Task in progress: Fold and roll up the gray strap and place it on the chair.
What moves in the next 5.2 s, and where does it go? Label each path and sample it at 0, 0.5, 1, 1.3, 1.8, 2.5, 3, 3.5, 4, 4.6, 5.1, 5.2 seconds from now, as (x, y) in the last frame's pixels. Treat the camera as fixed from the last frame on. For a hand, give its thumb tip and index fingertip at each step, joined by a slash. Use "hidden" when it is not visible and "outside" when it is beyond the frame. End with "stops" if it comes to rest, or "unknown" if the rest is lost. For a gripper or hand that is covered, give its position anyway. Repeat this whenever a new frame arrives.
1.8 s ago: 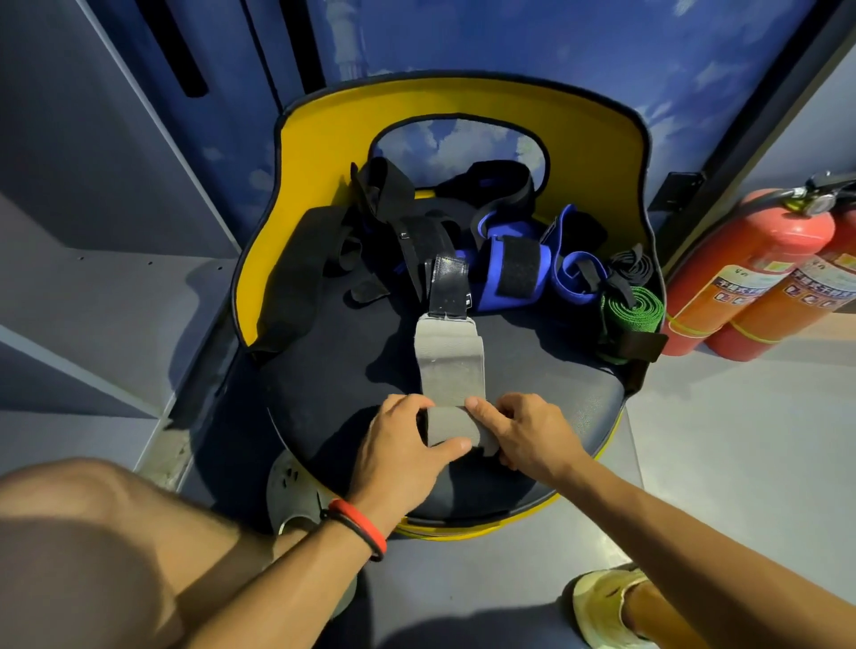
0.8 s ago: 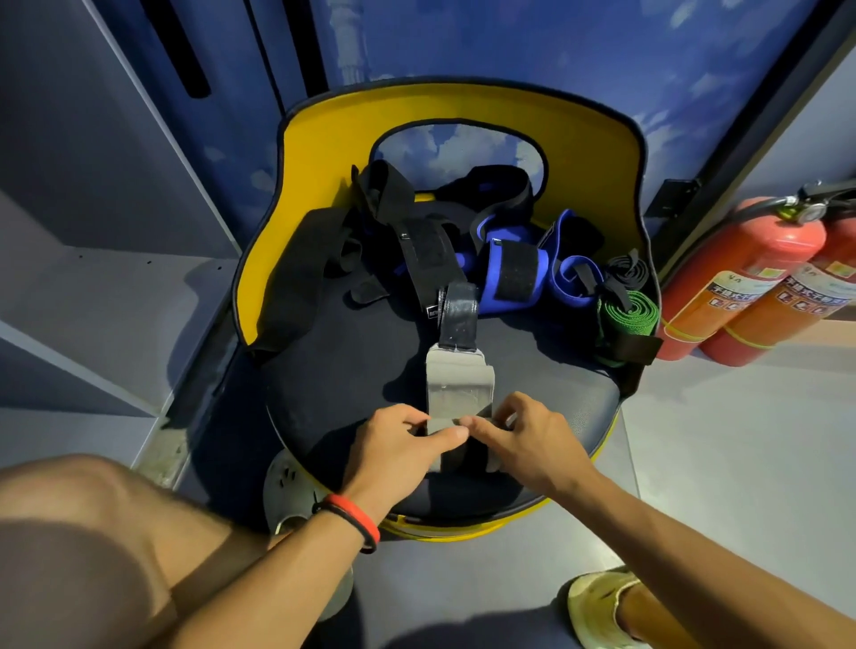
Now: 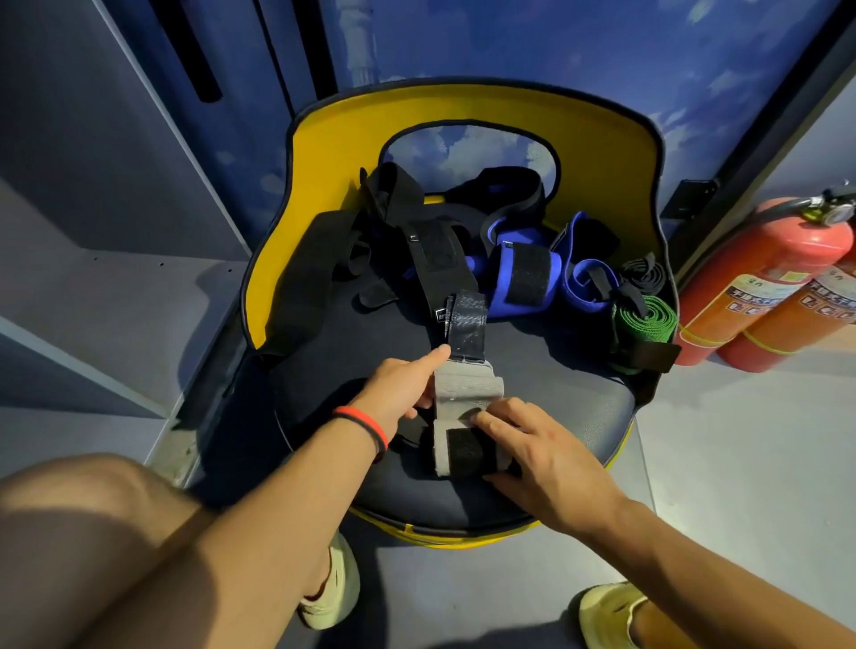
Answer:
gray wrist strap with pink label: (468, 412) (461, 389) (460, 387) (461, 388) (461, 389) (460, 398) (455, 415) (455, 413) (457, 391) (462, 404) (471, 422) (471, 421)
left hand: (450, 344)/(443, 380) (435, 327)/(435, 319) (452, 349)/(455, 341) (452, 355)/(440, 342) (432, 372)/(424, 390) (463, 387)/(426, 423) (456, 398)/(435, 416) (428, 361)/(426, 349) (438, 349)/(440, 349) (447, 379)/(438, 389) (461, 394)/(449, 406) (465, 399)/(454, 401)
right hand: (488, 476)/(471, 419) (483, 468)/(465, 407) (480, 452)/(463, 403) (478, 437)/(473, 395) (478, 418)/(480, 387) (476, 398)/(487, 393) (468, 468)/(459, 409) (474, 455)/(460, 400) (457, 413)/(457, 373) (463, 393)/(487, 384) (475, 403)/(485, 429) (475, 407)/(501, 407)

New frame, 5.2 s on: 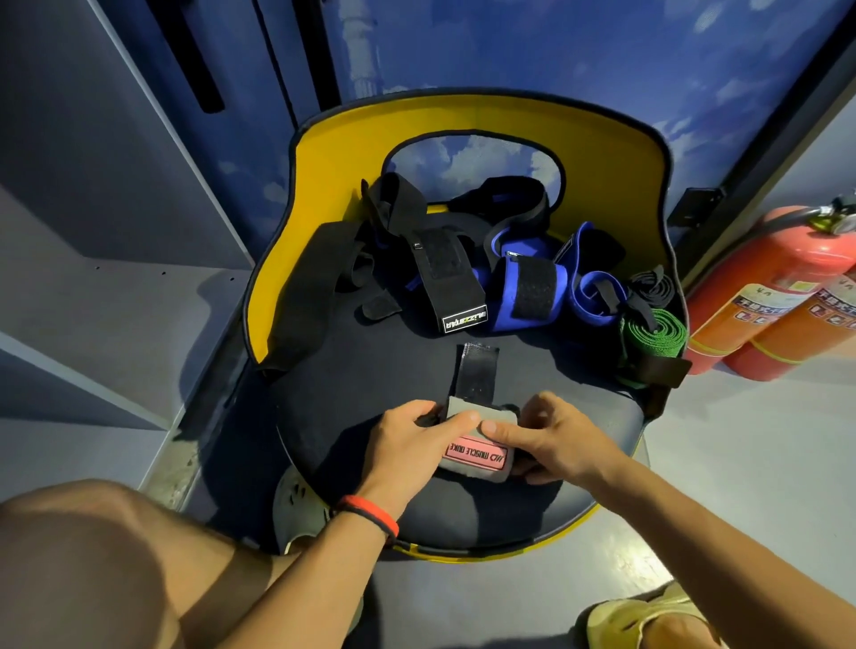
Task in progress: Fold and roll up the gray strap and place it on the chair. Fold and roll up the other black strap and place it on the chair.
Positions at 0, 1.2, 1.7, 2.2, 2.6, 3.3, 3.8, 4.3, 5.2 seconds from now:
gray wrist strap with pink label: (477, 439) (487, 433) (489, 421) (486, 425) (489, 418) (507, 363) (522, 334) (644, 213) (601, 215)
blue padded lifting strap: (546, 289) (546, 289) (546, 289) (546, 289) (546, 289) (546, 289) (546, 289) (566, 276) (489, 252)
left hand: (470, 416)/(460, 418) (485, 400)/(463, 448) (487, 371)/(463, 380) (481, 387)/(471, 419) (484, 382)/(474, 371) (511, 412)/(500, 345) (525, 362)/(524, 290) (573, 301)/(567, 247) (508, 268)/(483, 276)
right hand: (482, 426)/(507, 423) (493, 416)/(494, 410) (487, 462)/(496, 381) (494, 448)/(499, 426) (495, 425)/(492, 376) (505, 395)/(503, 341) (523, 360)/(517, 310) (617, 227)/(653, 180) (586, 249)/(615, 202)

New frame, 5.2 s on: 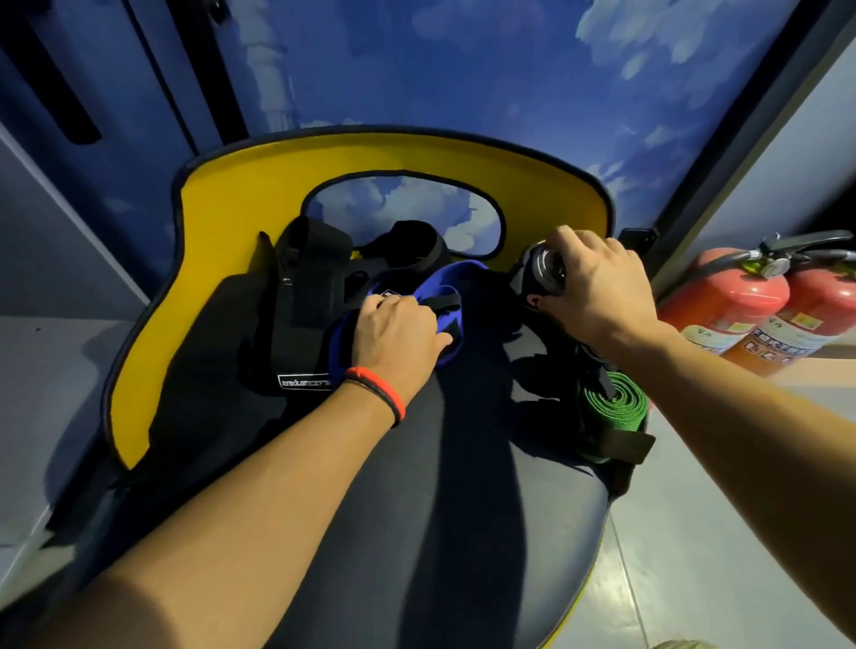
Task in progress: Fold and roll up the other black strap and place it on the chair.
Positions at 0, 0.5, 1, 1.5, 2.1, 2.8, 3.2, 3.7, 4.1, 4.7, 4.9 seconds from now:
gray wrist strap with pink label: (546, 270) (547, 301) (526, 306) stops
black wrist strap with white label: (305, 305) (305, 305) (305, 305) (282, 315) (311, 311) (352, 420) (401, 467) (404, 468) (392, 468) (369, 435) (374, 440)
black wrist strap with white label: (207, 361) (207, 361) (207, 361) (207, 361) (207, 361) (207, 361) (207, 361) (207, 329) (190, 345) (234, 365) (266, 370)
blue padded lifting strap: (421, 318) (405, 299) (412, 334) (318, 351) (252, 371) stops
left hand: (448, 328)/(419, 337) (412, 288)/(377, 315) (399, 372)/(414, 313) (275, 351)/(274, 333) (283, 306)/(302, 259) (325, 337)/(308, 304) (402, 421)/(407, 337) (247, 381)/(250, 336) (190, 310)/(213, 281) (283, 332)/(299, 275) (312, 315)/(315, 260)
right hand: (532, 306)/(559, 255) (547, 328)/(560, 281) (460, 329)/(461, 322) (351, 348)/(359, 357) (376, 244)/(323, 290) (368, 491)/(352, 460) (434, 328)/(427, 338) (442, 344)/(432, 336) (428, 344)/(416, 331) (407, 336)/(385, 293) (411, 337)/(384, 300)

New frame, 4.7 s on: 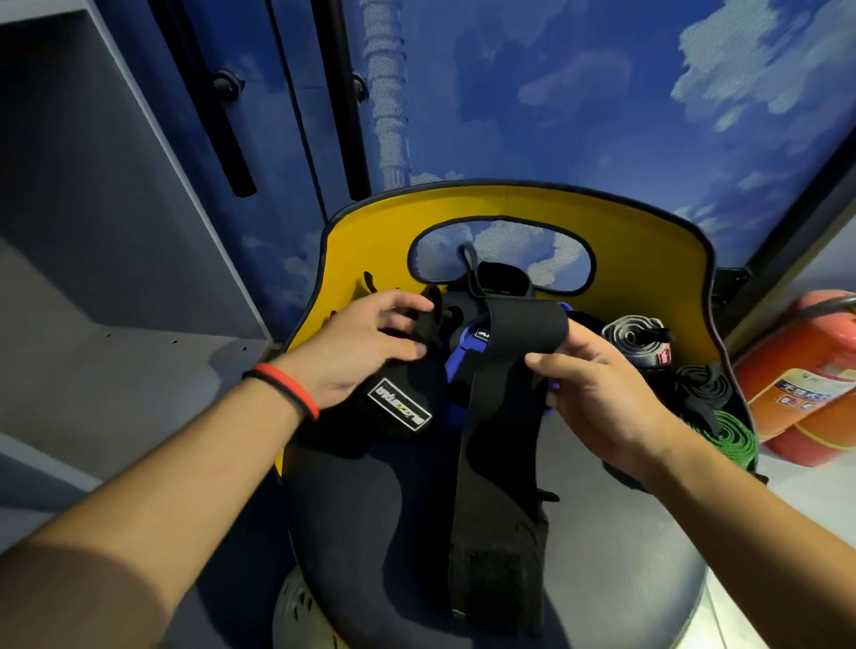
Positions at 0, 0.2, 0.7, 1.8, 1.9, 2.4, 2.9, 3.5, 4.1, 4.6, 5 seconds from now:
black wrist strap with white label: (502, 448) (503, 454) (518, 450) (501, 370) (507, 362) (510, 344) (472, 425) (510, 432) (480, 420) (489, 403) (498, 391)
black wrist strap with white label: (388, 381) (416, 386) (395, 391) (397, 387) (397, 392) (398, 406) (400, 401) (433, 408) (430, 393) (446, 393) (461, 389)
left hand: (420, 356)/(434, 309) (447, 343)/(447, 297) (406, 340)/(422, 326) (442, 337)/(430, 321) (449, 333)/(441, 323) (418, 286)/(444, 371) (453, 337)/(455, 338) (441, 388)/(466, 338) (458, 303)/(455, 282) (463, 313)/(470, 272) (472, 309)/(480, 276)
right hand: (528, 365)/(510, 327) (531, 366)/(506, 332) (533, 386)/(551, 345) (517, 342)/(487, 309) (519, 328)/(506, 293) (532, 315)/(538, 289) (485, 331)/(482, 349) (521, 362)/(496, 373) (514, 363)/(489, 346) (523, 335)/(502, 321) (531, 314)/(523, 305)

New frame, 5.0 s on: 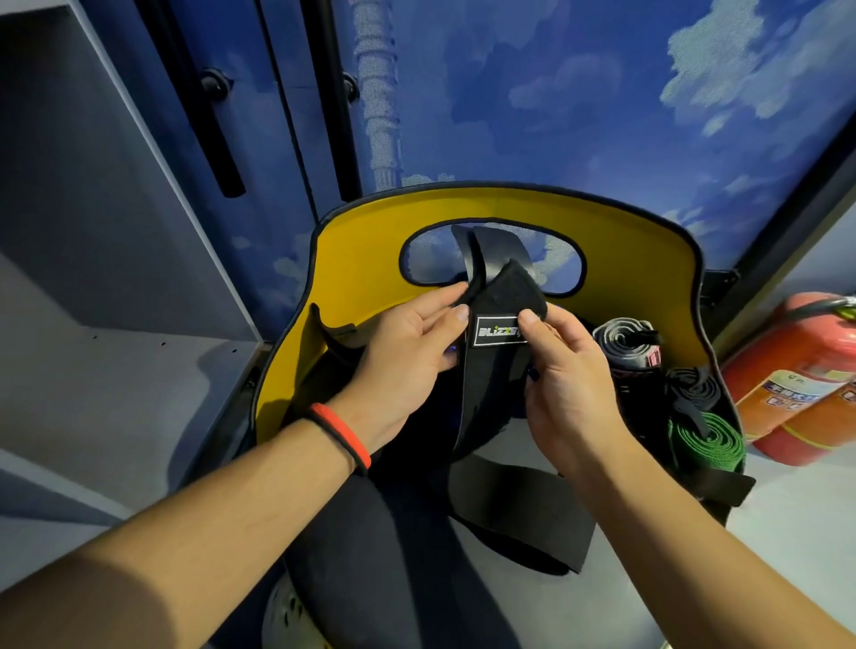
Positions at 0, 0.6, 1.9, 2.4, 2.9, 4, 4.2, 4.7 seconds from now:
black wrist strap with white label: (488, 395) (478, 402) (470, 361) (451, 351) (465, 317) (429, 334) (447, 356) (491, 390)
black wrist strap with white label: (448, 395) (461, 408) (466, 368) (458, 358) (465, 321) (429, 338) (447, 360) (497, 394)
left hand: (462, 312)/(470, 278) (472, 318)/(467, 288) (449, 262)/(421, 305) (399, 257)/(411, 289) (414, 245)/(414, 288) (328, 257)/(333, 287) (367, 247)/(367, 283) (434, 292)/(425, 313)
right hand: (521, 317)/(514, 308) (497, 306)/(504, 306) (499, 273)/(481, 297) (479, 346)/(462, 350) (423, 382)/(520, 311) (519, 433)/(523, 367) (507, 467)/(513, 380) (516, 422)/(509, 391)

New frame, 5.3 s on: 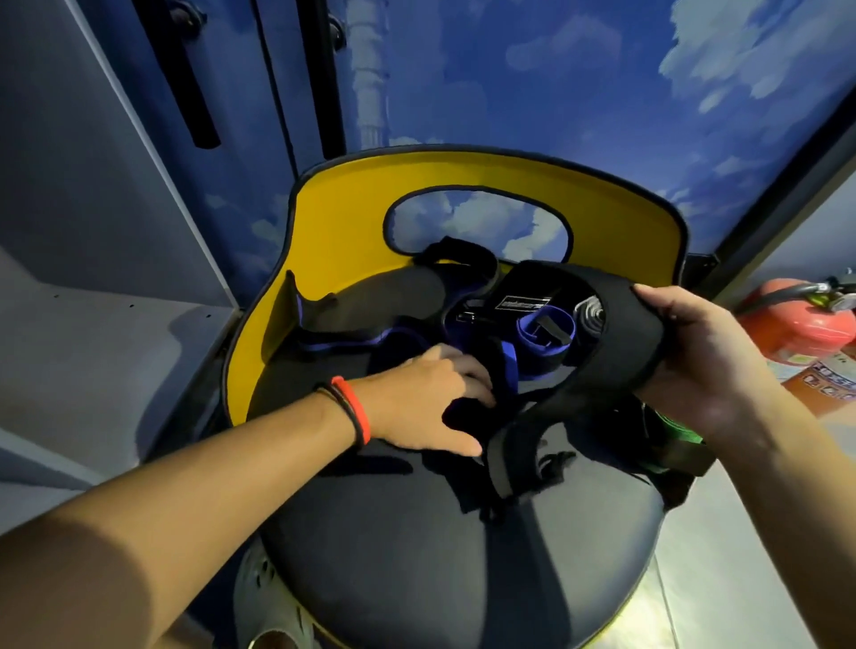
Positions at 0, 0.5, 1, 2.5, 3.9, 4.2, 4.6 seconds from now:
black wrist strap with white label: (622, 348) (676, 371) (640, 353) (484, 391) (502, 400) (507, 408) (512, 437)
black wrist strap with white label: (622, 352) (676, 375) (640, 357) (488, 394) (502, 404) (506, 412) (511, 442)
blue padded lifting strap: (515, 345) (515, 345) (513, 342) (363, 311) stops
black lifting strap with blue stripe: (395, 335) (343, 290) (334, 263) stops
left hand: (476, 440)/(493, 404) (325, 296)/(320, 282) (529, 407)/(556, 391) (485, 322)/(469, 329) (491, 367)/(482, 338) (493, 460)/(491, 411) (488, 503)/(488, 460)
right hand: (631, 296)/(594, 289) (661, 318)/(628, 312) (651, 308)/(626, 298) (510, 393)/(485, 382) (509, 392)/(541, 398) (516, 471)/(544, 444) (548, 524)/(547, 552)

